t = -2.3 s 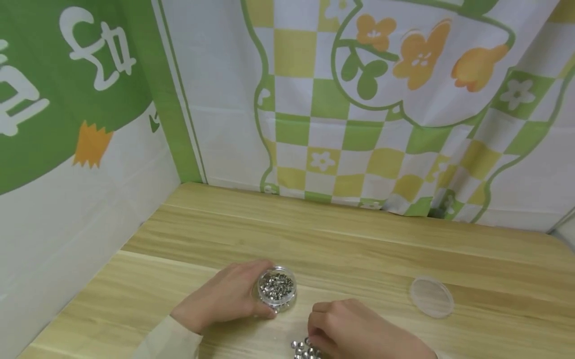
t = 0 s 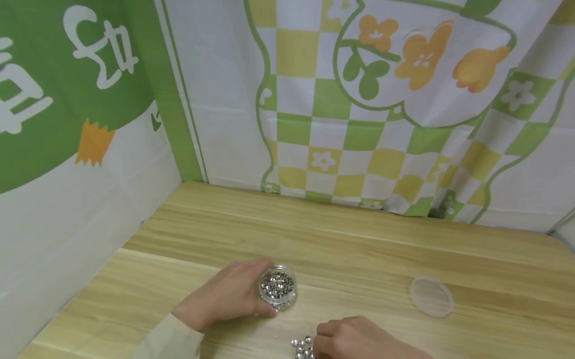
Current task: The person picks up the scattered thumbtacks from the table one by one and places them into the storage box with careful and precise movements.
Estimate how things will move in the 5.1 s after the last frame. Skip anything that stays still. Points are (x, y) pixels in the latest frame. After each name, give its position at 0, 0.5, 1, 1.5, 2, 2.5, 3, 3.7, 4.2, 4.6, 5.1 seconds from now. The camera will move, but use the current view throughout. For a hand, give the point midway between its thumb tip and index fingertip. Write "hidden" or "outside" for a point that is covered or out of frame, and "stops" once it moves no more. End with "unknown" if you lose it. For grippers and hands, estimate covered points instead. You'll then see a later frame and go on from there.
silver thumbtack: hidden hidden (318, 351) (318, 351) (318, 351) (318, 351) (316, 349) (283, 267) (277, 268) hidden hidden
silver thumbtack: hidden (307, 328) (276, 272) (271, 269) hidden hidden hidden hidden hidden hidden hidden
right hand: outside (302, 325) (271, 274) (263, 269) (288, 294) (310, 335) (313, 346) (277, 270) (272, 269) (289, 293) (298, 324)

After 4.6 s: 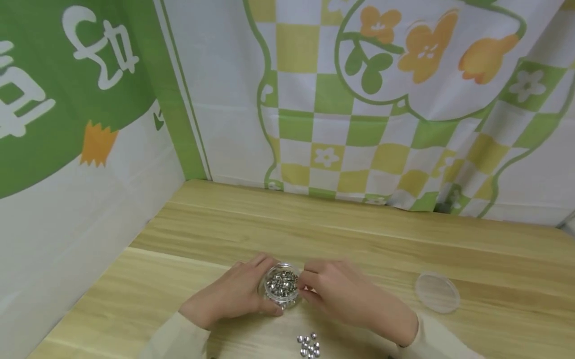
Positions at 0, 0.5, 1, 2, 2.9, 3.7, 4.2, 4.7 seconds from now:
silver thumbtack: (314, 336) (312, 335) (310, 335) (297, 290) (277, 272) hidden hidden hidden
right hand: (293, 290) (302, 321) (309, 333) (290, 293) (271, 273) (284, 291) (312, 337) (312, 335)

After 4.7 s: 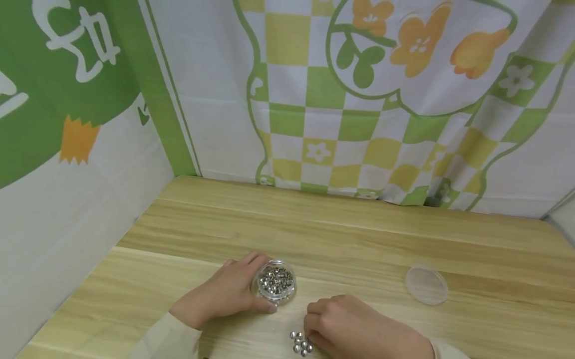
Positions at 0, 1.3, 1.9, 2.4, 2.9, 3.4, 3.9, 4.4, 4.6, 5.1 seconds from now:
silver thumbtack: hidden (309, 349) (309, 349) (306, 343) (303, 337) (300, 331) (267, 275) hidden hidden hidden
silver thumbtack: (307, 338) (269, 269) hidden hidden hidden hidden hidden hidden hidden hidden
right hand: (304, 333) (263, 269) (300, 315) (303, 341) (304, 340) (296, 326) (262, 276) (267, 281) (279, 299) (294, 335)

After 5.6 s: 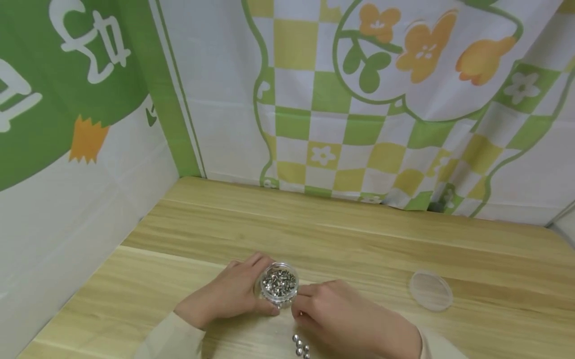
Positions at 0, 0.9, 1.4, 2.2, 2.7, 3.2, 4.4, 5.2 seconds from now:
silver thumbtack: (296, 338) (296, 338) (296, 338) hidden hidden hidden (279, 288) hidden
silver thumbtack: (296, 318) (271, 282) hidden hidden hidden hidden hidden hidden
right hand: (291, 316) (267, 280) (289, 324) (284, 337) (286, 343) (286, 339) (275, 289) (292, 300)

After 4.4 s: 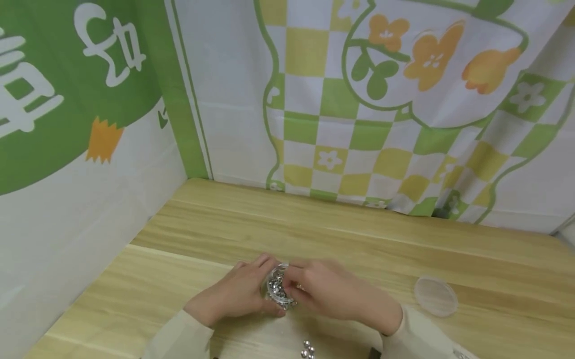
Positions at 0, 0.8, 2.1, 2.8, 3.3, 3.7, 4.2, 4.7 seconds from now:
silver thumbtack: (311, 349) (311, 349) (311, 349) (311, 349) hidden hidden hidden (306, 327)
silver thumbtack: (306, 344) (306, 344) (300, 324) (286, 279) hidden hidden hidden hidden
right hand: (281, 289) (298, 300) (295, 319) (281, 282) (303, 342) (303, 343) (304, 337) (301, 325)

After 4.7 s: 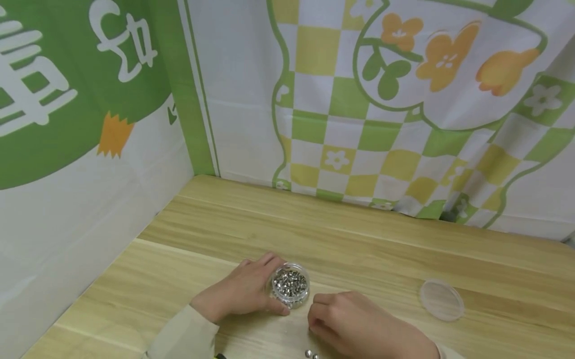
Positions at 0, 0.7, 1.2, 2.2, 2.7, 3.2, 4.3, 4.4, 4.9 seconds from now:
silver thumbtack: (315, 356) (315, 356) (315, 356) (309, 332) (306, 320) (286, 274) stops
silver thumbtack: (312, 327) (292, 286) hidden hidden hidden hidden hidden hidden hidden
right hand: (306, 325) (288, 285) (287, 293) (307, 355) (302, 317) (281, 273) (274, 274) stops

